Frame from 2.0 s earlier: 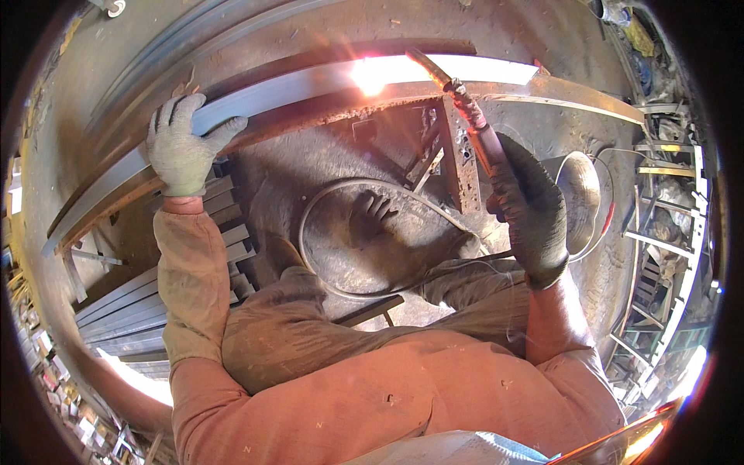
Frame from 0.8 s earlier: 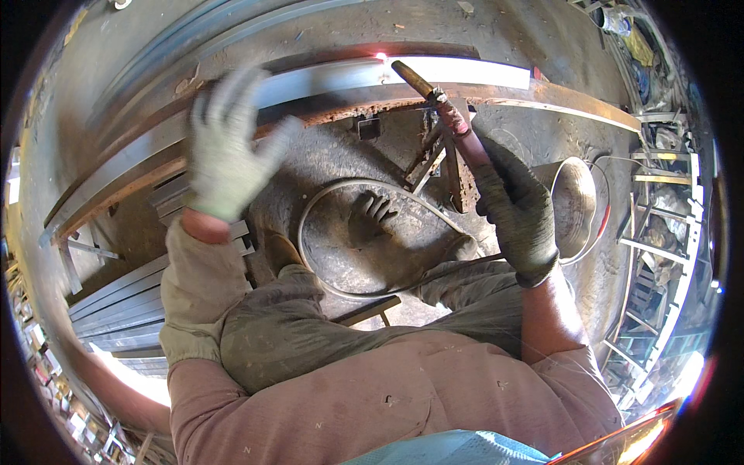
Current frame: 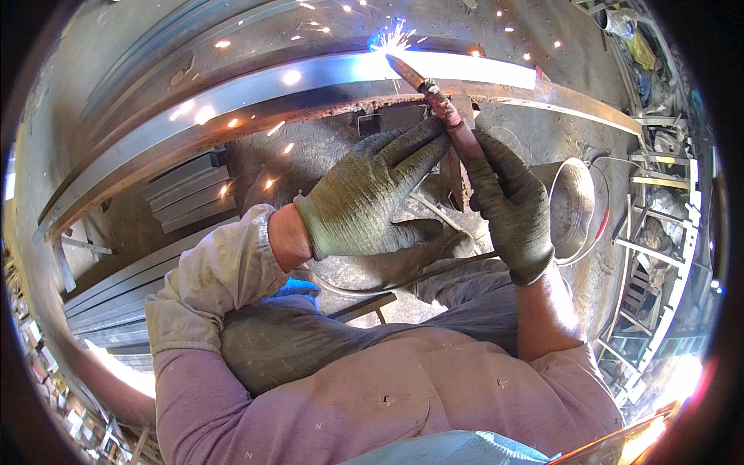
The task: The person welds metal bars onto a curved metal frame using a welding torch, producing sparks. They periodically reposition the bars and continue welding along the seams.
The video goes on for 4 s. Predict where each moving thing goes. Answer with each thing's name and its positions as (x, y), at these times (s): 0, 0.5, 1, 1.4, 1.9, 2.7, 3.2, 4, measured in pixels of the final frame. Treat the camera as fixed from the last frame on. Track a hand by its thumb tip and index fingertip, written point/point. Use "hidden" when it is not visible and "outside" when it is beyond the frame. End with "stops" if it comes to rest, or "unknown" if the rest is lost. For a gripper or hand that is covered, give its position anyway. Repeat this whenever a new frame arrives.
red-handled welding torch: (458, 133) (457, 132) (457, 136) (457, 134) (456, 136) (455, 141) (455, 144) (455, 148)
left hand: (428, 225)/(445, 134) (429, 228)/(444, 139) (421, 229)/(445, 137) (430, 232)/(443, 142) (429, 233)/(445, 142) (425, 234)/(444, 143) (418, 237)/(447, 144) (417, 241)/(447, 147)

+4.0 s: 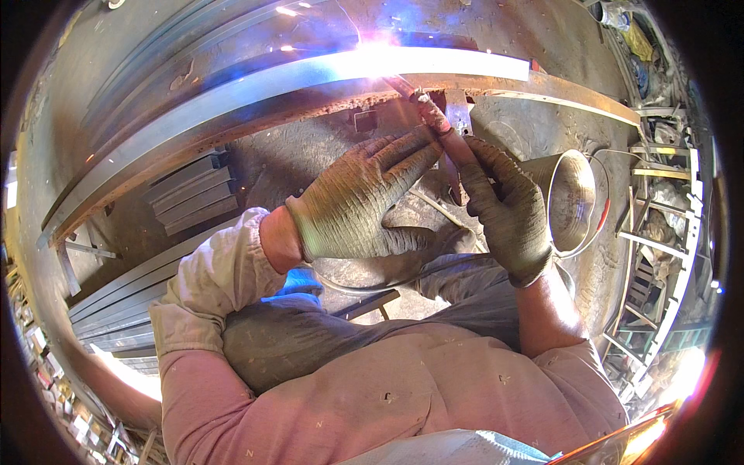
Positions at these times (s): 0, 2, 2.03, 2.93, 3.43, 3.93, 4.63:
red-handled welding torch: (451, 141) (450, 145) (451, 145) (455, 141) (484, 132) (482, 132) (469, 131)
left hand: (417, 234)/(443, 140) (416, 239)/(443, 150) (416, 239)/(442, 149) (340, 157)/(332, 101) (258, 105)/(227, 76) (256, 91)/(223, 76) (269, 107)/(249, 58)
right hand: (463, 163)/(461, 143) (463, 173)/(463, 154) (462, 172)/(462, 153) (469, 170)/(469, 148) (494, 154)/(492, 132) (493, 157)/(492, 133) (483, 158)/(478, 140)

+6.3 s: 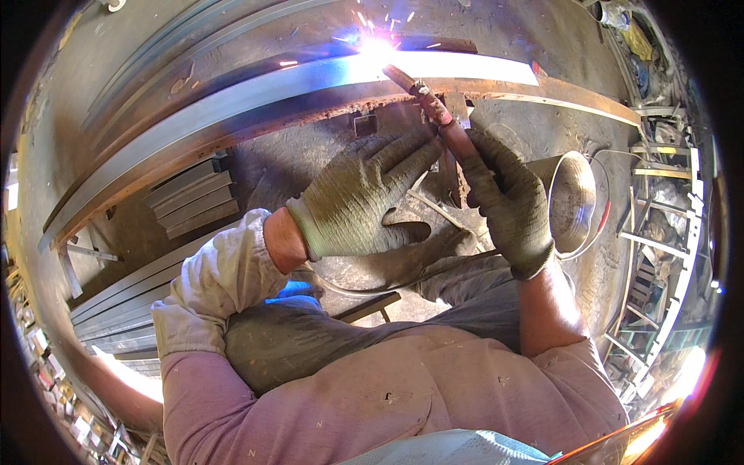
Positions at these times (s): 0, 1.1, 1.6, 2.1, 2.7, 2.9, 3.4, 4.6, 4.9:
left hand: (422, 230)/(437, 143) (419, 231)/(437, 144) (416, 231)/(437, 147) (413, 232)/(436, 149) (414, 230)/(438, 146) (409, 233)/(440, 150) stops

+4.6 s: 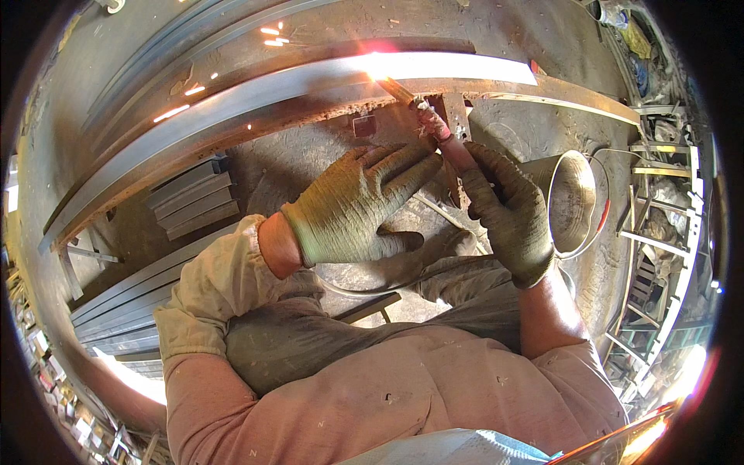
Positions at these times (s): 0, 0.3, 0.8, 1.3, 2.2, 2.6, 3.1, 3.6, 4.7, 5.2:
red-handled welding torch: (451, 146) (451, 142) (451, 145) (451, 147) (455, 146) (450, 148) (450, 147) (490, 127) (462, 138) (463, 139)
left hand: (407, 237)/(440, 156) (409, 235)/(435, 152) (409, 243)/(443, 160) (405, 238)/(439, 158) (414, 242)/(447, 161) (409, 243)/(441, 159) (353, 167)/(342, 128) (259, 105)/(226, 79) (264, 94)/(229, 89) (267, 92)/(230, 92)
right hand: (464, 172)/(460, 155) (465, 172)/(462, 151) (464, 170)/(457, 157) (463, 173)/(460, 156) (467, 174)/(466, 156) (462, 174)/(460, 155) (463, 174)/(460, 155) (501, 155)/(497, 133) (475, 164)/(469, 147) (477, 163)/(472, 147)

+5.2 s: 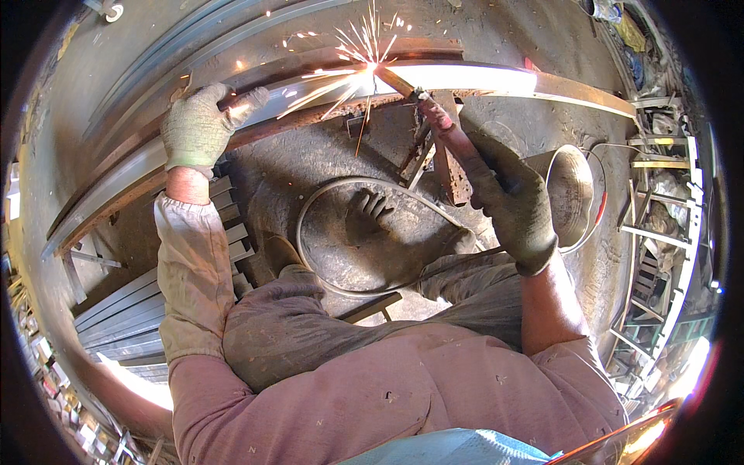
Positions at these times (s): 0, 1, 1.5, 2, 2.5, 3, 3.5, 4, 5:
red-handled welding torch: (453, 136) (388, 157) stops
long square steel tube with weld seam: (272, 100) (282, 104) (260, 119) (184, 145) (180, 117) (204, 38) (209, 24) (285, 10) hidden
left hand: (265, 97)/(230, 97) (272, 119)/(235, 97) (187, 149)/(162, 136) (131, 201)/(141, 187) (125, 160)/(130, 131) (124, 63)/(145, 49) (103, 83)/(130, 65) (146, 290)/(154, 266) (256, 301)/(263, 304)
right hand: (468, 159)/(464, 143) (408, 178)/(407, 143) (529, 81)/(518, 83) (555, 85)/(550, 102) (618, 122)/(606, 124) (696, 154)/(685, 149) (655, 74)/(635, 74) outside (570, 135)/(549, 107)

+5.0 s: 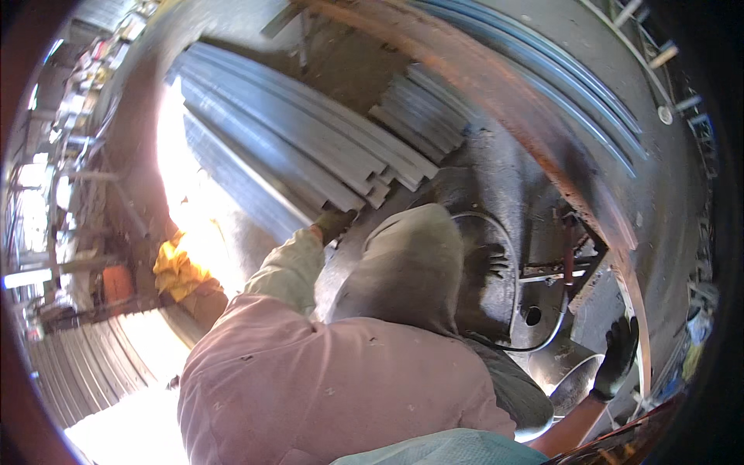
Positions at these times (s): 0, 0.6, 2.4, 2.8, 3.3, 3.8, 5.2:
long plain square steel tube: (242, 163) (248, 168) (429, 198) (488, 164) (505, 132) (466, 62) (460, 62)
left hand: (355, 212)/(352, 219) (338, 216)/(327, 225) (294, 100)/(339, 85) (383, 42)/(405, 55) (480, 83)/(471, 103) (460, 51)/(450, 65) (423, 116)/(426, 101)
right hand: (629, 338)/(632, 318) (587, 334)/(589, 318) (594, 344)/(611, 325) (579, 337)/(583, 317) (583, 256)/(582, 233) (530, 302)/(532, 274) (506, 304)/(514, 273)

